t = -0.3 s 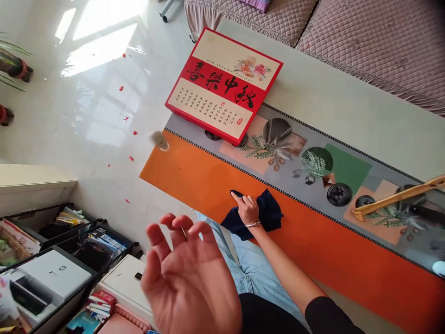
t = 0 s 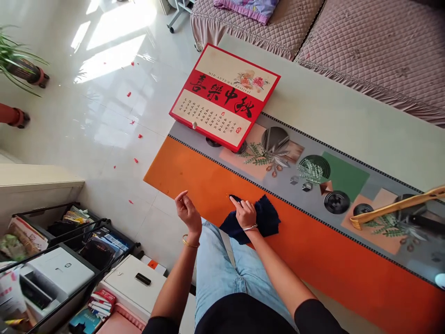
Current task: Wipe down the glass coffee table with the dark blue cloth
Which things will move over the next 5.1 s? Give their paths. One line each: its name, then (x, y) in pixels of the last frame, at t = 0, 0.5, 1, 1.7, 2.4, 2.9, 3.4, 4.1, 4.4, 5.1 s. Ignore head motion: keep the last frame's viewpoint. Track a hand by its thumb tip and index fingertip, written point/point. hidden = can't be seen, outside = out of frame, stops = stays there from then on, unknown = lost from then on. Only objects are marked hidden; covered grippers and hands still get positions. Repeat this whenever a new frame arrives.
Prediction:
left hand: (184, 195)/(186, 193) (183, 132)/(180, 123) (197, 98)/(197, 98) (204, 222)/(205, 224) (222, 211)/(220, 218) stops
right hand: (238, 204)/(231, 196) (238, 204)/(230, 196) (237, 203)/(230, 196) (239, 205)/(231, 197) (242, 210)/(234, 201) (242, 207)/(234, 200) (237, 206)/(229, 198) (235, 205)/(228, 197) (234, 206)/(230, 195) (261, 202)/(266, 203)

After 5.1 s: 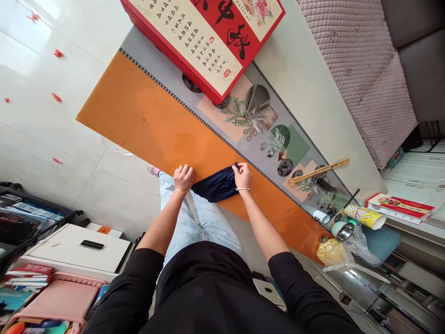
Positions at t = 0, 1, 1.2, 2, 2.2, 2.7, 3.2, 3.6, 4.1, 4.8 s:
dark blue cloth: (220, 184) (241, 173) (234, 165) stops
right hand: (233, 163)/(236, 164) (215, 174)/(207, 163) (207, 167)/(199, 154) (210, 168)/(201, 155) (210, 168)/(201, 155) (209, 169)/(200, 156) (206, 166)/(197, 154) (208, 161)/(205, 157) (204, 157)/(204, 157) (207, 160)/(207, 162)

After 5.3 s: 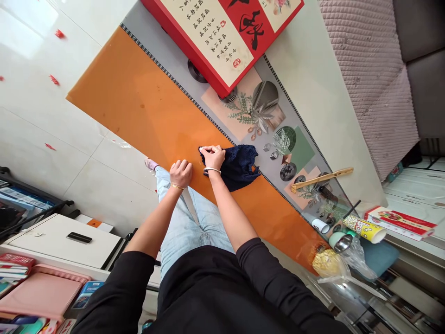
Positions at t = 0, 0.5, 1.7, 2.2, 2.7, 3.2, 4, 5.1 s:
right hand: (204, 148)/(203, 150) (204, 150)/(203, 152) (205, 148)/(205, 150) (205, 148)/(205, 150) (206, 150)/(206, 151) (208, 147)/(207, 149) (209, 153)/(209, 156) (211, 160)/(212, 162)

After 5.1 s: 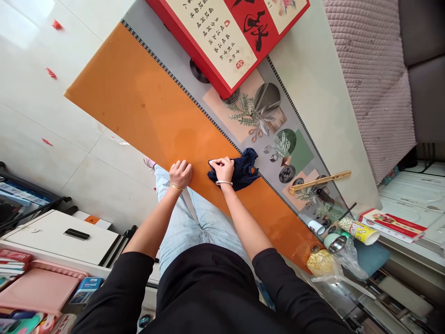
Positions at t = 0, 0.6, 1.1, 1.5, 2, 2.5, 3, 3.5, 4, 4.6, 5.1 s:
dark blue cloth: (236, 170) (235, 170) (235, 171) (232, 167) (234, 169) (234, 169) (233, 169) (232, 166) (229, 160) (227, 168) (229, 169)
right hand: (211, 161)/(211, 163) (210, 159)/(210, 161) (212, 165)/(212, 164) (206, 151)/(205, 155) (208, 155)/(208, 158) (209, 155)/(209, 159) (209, 157)/(208, 161) (204, 149)/(205, 154) (204, 145)/(204, 149) (201, 161)/(201, 166) (200, 162)/(200, 165)

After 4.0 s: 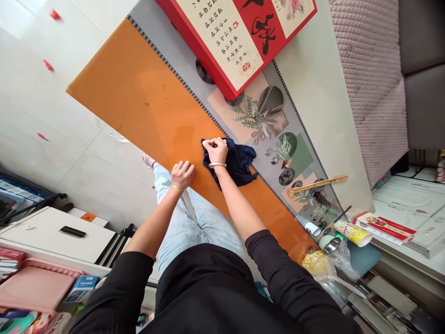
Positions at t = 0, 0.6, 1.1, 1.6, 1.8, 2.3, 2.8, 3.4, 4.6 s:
dark blue cloth: (232, 162) (229, 170) stops
right hand: (206, 147)/(206, 151) (203, 162)/(203, 167) (202, 163)/(202, 167) (202, 163)/(202, 166) (202, 163)/(202, 166) (203, 162)/(202, 165) (202, 163)/(202, 166) (207, 164)/(207, 167) (202, 158)/(206, 164)

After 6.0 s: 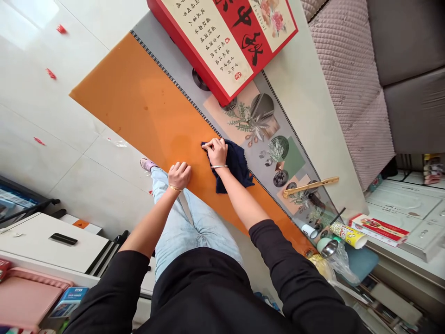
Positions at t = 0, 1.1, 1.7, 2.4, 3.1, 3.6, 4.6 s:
dark blue cloth: (232, 165) (232, 166) (239, 150) (191, 95) (189, 151) (154, 131) (157, 133)
left hand: (188, 167)/(188, 174) (188, 168)/(188, 174) (188, 167)/(188, 173) (161, 165)/(165, 171) (150, 157)/(146, 160) (153, 159)/(153, 164) (152, 158)/(152, 164)
right hand: (205, 148)/(208, 153) (209, 155)/(210, 154) (230, 146)/(237, 135) (169, 100)/(172, 80) (175, 163)/(169, 151) (140, 145)/(128, 134) (148, 148)/(146, 143)

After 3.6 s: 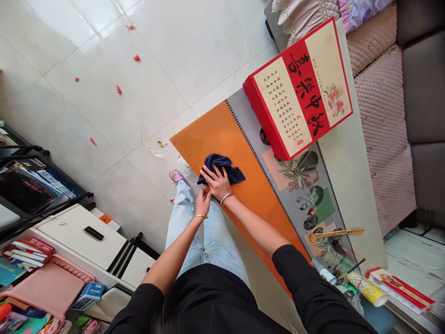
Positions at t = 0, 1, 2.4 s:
dark blue cloth: (221, 172) (223, 173) (215, 165)
right hand: (207, 180)/(200, 170) (213, 184)/(209, 179) (199, 166)/(200, 169)

